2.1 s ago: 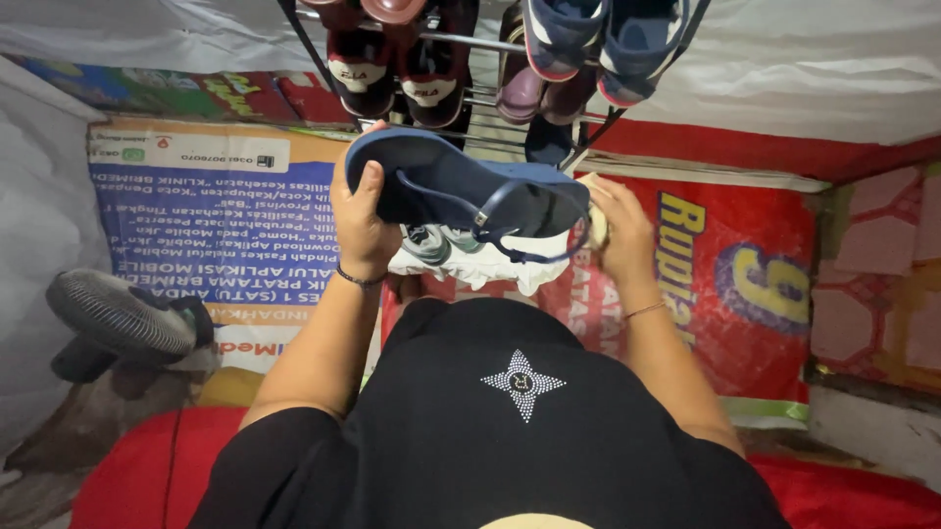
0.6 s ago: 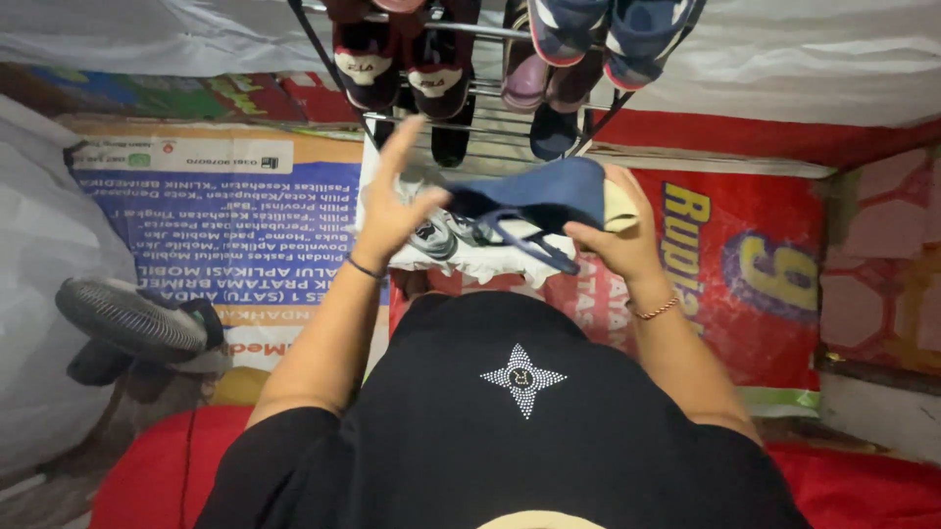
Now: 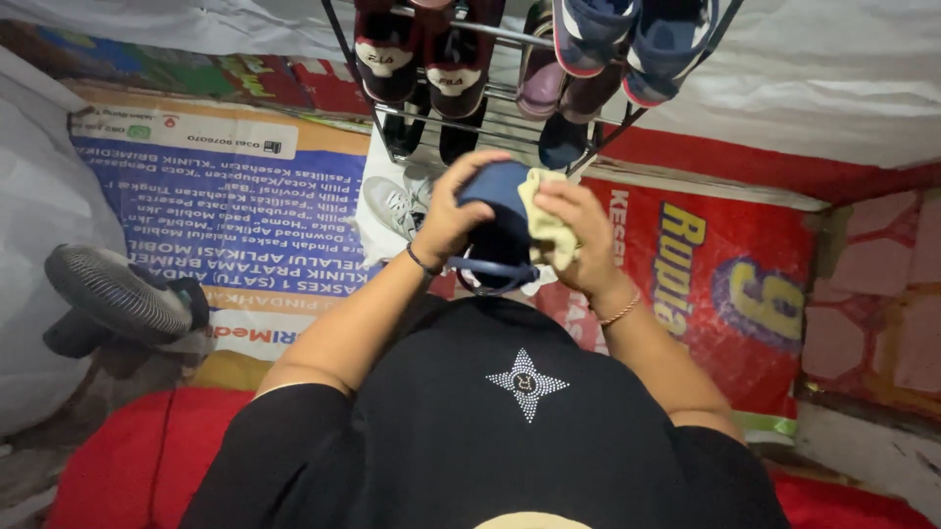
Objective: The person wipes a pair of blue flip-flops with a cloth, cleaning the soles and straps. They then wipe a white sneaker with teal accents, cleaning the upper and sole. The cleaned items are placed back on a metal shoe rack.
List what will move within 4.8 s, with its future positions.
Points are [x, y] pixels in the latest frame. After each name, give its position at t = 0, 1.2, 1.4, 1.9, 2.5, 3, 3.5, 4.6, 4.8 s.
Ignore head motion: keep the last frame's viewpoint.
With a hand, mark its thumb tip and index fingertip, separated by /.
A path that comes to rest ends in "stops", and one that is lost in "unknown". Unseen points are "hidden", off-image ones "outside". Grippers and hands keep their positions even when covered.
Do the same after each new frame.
navy blue flip-flop sandal: [497, 217] [507, 210] [504, 228] [495, 218] [463, 198] [442, 144] [506, 155] [529, 118] [540, 141]
pale yellow cloth: [548, 217] [519, 224] [519, 178] [535, 185] [520, 214] [581, 214] [662, 160] [456, 233] [548, 206]
left hand: [491, 213]/[504, 152] [522, 137]/[537, 134] [508, 138]/[535, 144] [475, 157]/[501, 144] [375, 143]/[437, 120] [308, 107]/[339, 75] [403, 186]/[419, 153] [421, 162]/[456, 182] [424, 171]/[459, 187]
right hand: [534, 241]/[538, 199] [523, 232]/[511, 230] [530, 200]/[513, 188] [562, 230]/[525, 174] [528, 243]/[517, 200] [552, 210]/[581, 203] [631, 134]/[680, 136] [447, 239]/[457, 216] [520, 210]/[538, 178]

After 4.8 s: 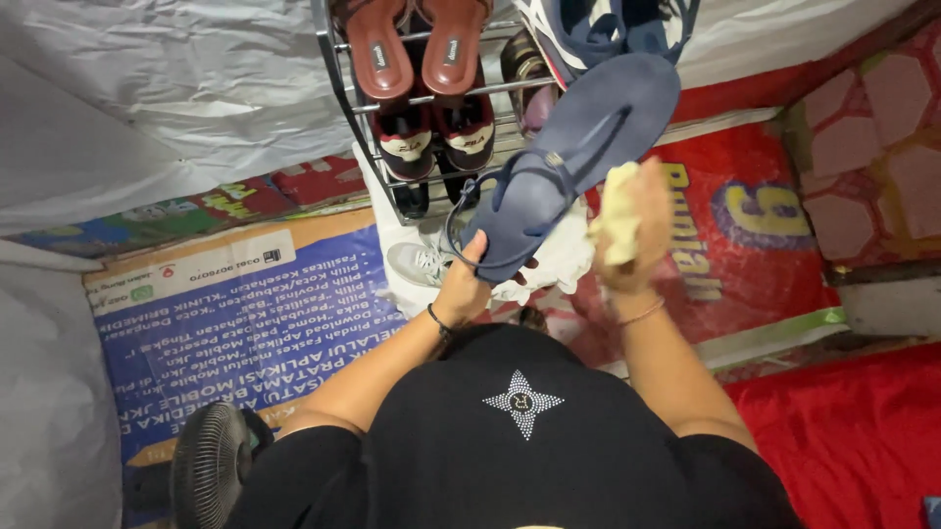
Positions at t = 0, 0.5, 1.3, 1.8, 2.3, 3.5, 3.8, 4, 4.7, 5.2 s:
navy blue flip-flop sandal: [570, 162] [583, 179] [540, 192] [529, 201] [533, 184] [537, 141] [531, 198] [534, 244] [577, 244] [547, 234]
pale yellow cloth: [619, 215] [657, 181] [564, 222] [581, 181] [607, 185] [593, 261] [555, 287] [630, 220] [632, 233] [608, 202]
left hand: [477, 226]/[511, 228] [506, 251]/[498, 200] [490, 268]/[479, 221] [481, 270]/[470, 223] [453, 236]/[451, 198] [442, 214]/[474, 208] [453, 248]/[469, 240] [470, 273]/[469, 248] [549, 276]/[539, 241] [537, 276]/[518, 229]
right hand: [594, 228]/[599, 195] [644, 171]/[654, 156] [558, 229]/[555, 215] [586, 193]/[586, 169] [586, 198]/[612, 162] [564, 281]/[582, 252] [548, 297]/[540, 278] [627, 233]/[637, 207] [628, 244]/[614, 230] [600, 223]/[597, 193]

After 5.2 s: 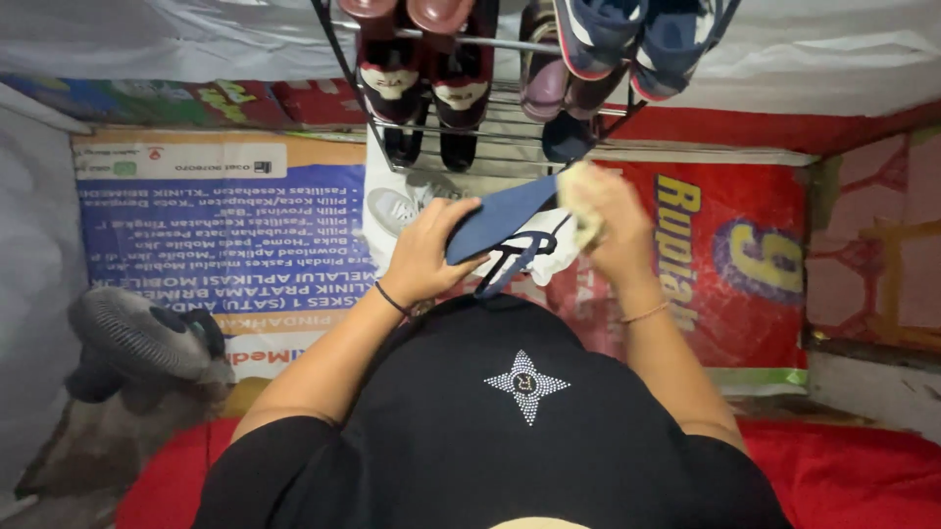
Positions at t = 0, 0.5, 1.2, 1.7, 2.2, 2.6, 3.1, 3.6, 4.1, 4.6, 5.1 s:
navy blue flip-flop sandal: [507, 217] [490, 209] [602, 193] [594, 151] [553, 123] [545, 110] [555, 126] [575, 152] [562, 202] [552, 233] [527, 241]
pale yellow cloth: [581, 203] [597, 191] [731, 215] [662, 206] [528, 266] [508, 284] [535, 230] [671, 196] [649, 221] [619, 224] [605, 233]
left hand: [486, 258]/[480, 204] [441, 260]/[437, 206] [481, 210]/[500, 179] [491, 217]/[511, 196] [468, 198]/[496, 194] [461, 193]/[489, 186] [493, 210]/[482, 172] [462, 227]/[479, 195] [494, 264]/[490, 218] [482, 289]/[483, 238] [449, 270]/[458, 250]
right hand: [568, 222]/[573, 190] [588, 206]/[590, 175] [743, 209]/[740, 207] [629, 215]/[664, 206] [517, 279]/[526, 264] [497, 312]/[490, 287] [523, 248]/[518, 230] [629, 232]/[654, 188] [631, 228]/[637, 210] [619, 235]/[619, 218] [589, 249]/[605, 226]

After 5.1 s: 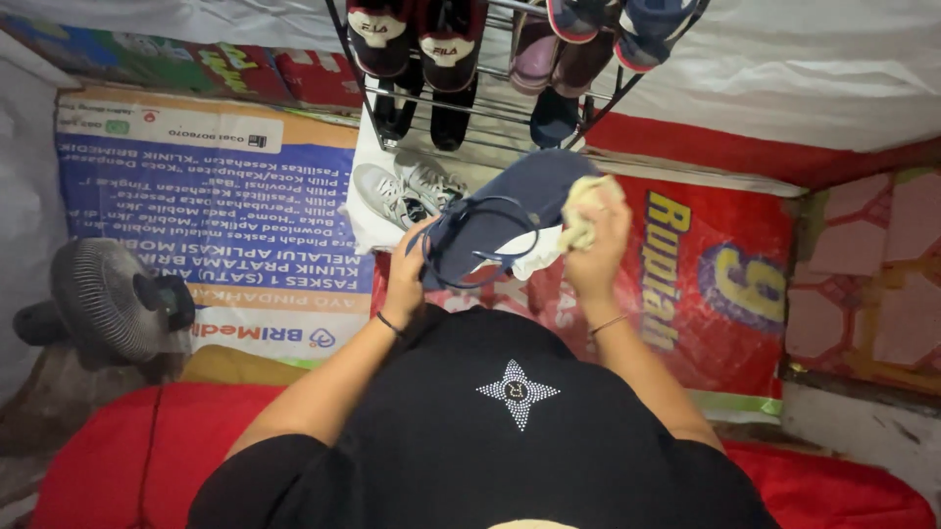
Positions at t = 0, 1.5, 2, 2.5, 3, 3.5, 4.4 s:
navy blue flip-flop sandal: [507, 213] [464, 180] [495, 124] [510, 94] [505, 108] stops
pale yellow cloth: [585, 212] [496, 278] [588, 264] [611, 287] [591, 272] [555, 267] [557, 267]
white sneaker with teal accents: [387, 197] [387, 197] [387, 197] [387, 197] [387, 197] [387, 197] [392, 217]
left hand: [426, 234]/[438, 218] [423, 213]/[439, 221] [489, 158]/[473, 146] [521, 104]/[499, 94] [483, 139]/[480, 141] [451, 252]/[443, 233] [377, 217]/[382, 221]
right hand: [569, 228]/[586, 204] [511, 290]/[488, 269] [581, 271]/[580, 248] [605, 293]/[601, 272] [585, 281]/[580, 261] [556, 285]/[543, 257] [555, 279]/[546, 253]

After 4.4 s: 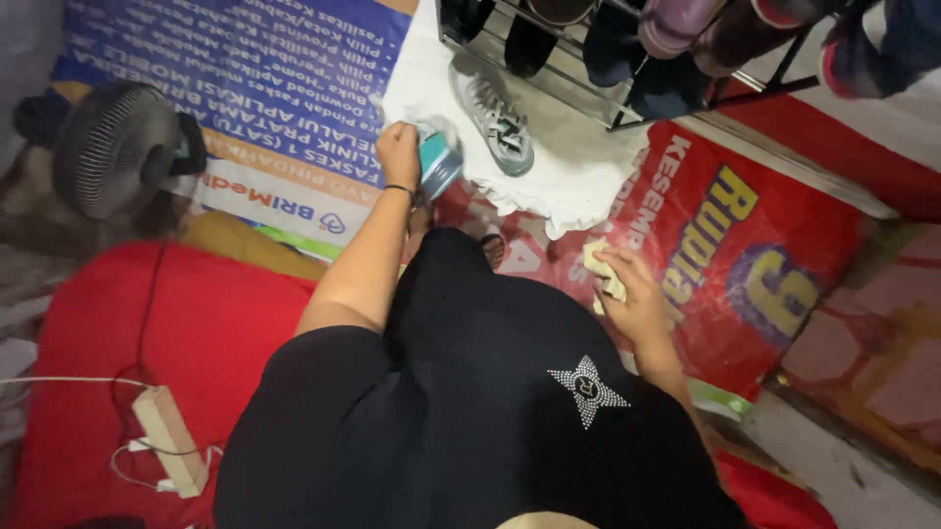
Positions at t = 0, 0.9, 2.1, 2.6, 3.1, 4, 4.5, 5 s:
pale yellow cloth: [603, 272] [536, 230] hidden [424, 66] [435, 107] [493, 106] [589, 270] [646, 262]
white sneaker with teal accents: [434, 154] [569, 261] [408, 110] [352, 112] [330, 69] [414, 137] [517, 221] [588, 288]
left hand: [416, 134]/[420, 139] [487, 242]/[439, 236] [438, 126]/[426, 102] [420, 163]/[387, 156] [397, 139]/[363, 138] [454, 176]/[422, 171] [512, 221]/[487, 216] [578, 181]/[579, 201]
right hand: [595, 283]/[597, 254] [529, 259]/[532, 212] [485, 237]/[524, 194] [421, 106]/[404, 56] [424, 151]/[420, 92] [470, 148]/[473, 92] [576, 270]/[581, 253] [617, 259]/[637, 244]

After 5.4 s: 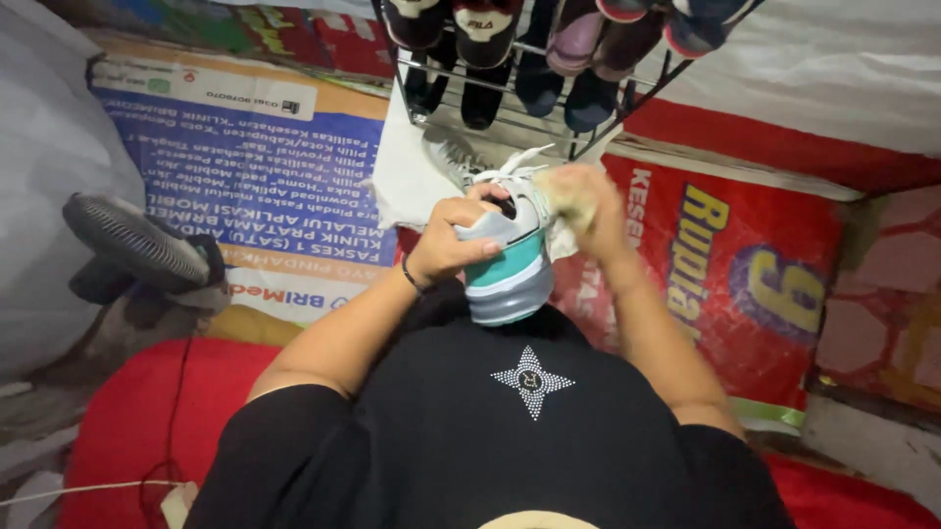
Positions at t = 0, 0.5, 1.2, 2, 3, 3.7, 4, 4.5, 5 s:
pale yellow cloth: [565, 200] [574, 170] [573, 212] [576, 173] [561, 225] [635, 167] [559, 234] [574, 191] [579, 186]
white sneaker with teal accents: [507, 238] [505, 212] [541, 229] [545, 232] [563, 236] [552, 224] [520, 225] [504, 228] [486, 224]
left hand: [509, 252]/[493, 246] [509, 292]/[470, 278] [542, 346]/[523, 323] [540, 348]/[527, 326] [554, 343]/[540, 319] [555, 286]/[531, 279] [508, 235]/[482, 247] [482, 225]/[458, 241] [462, 232]/[439, 247]
right hand: [558, 205]/[553, 186] [561, 182]/[567, 158] [573, 216]/[558, 208] [600, 199]/[559, 185] [593, 234]/[546, 233] [631, 193]/[625, 161] [553, 262]/[551, 221] [568, 206]/[561, 179] [570, 201]/[561, 186]

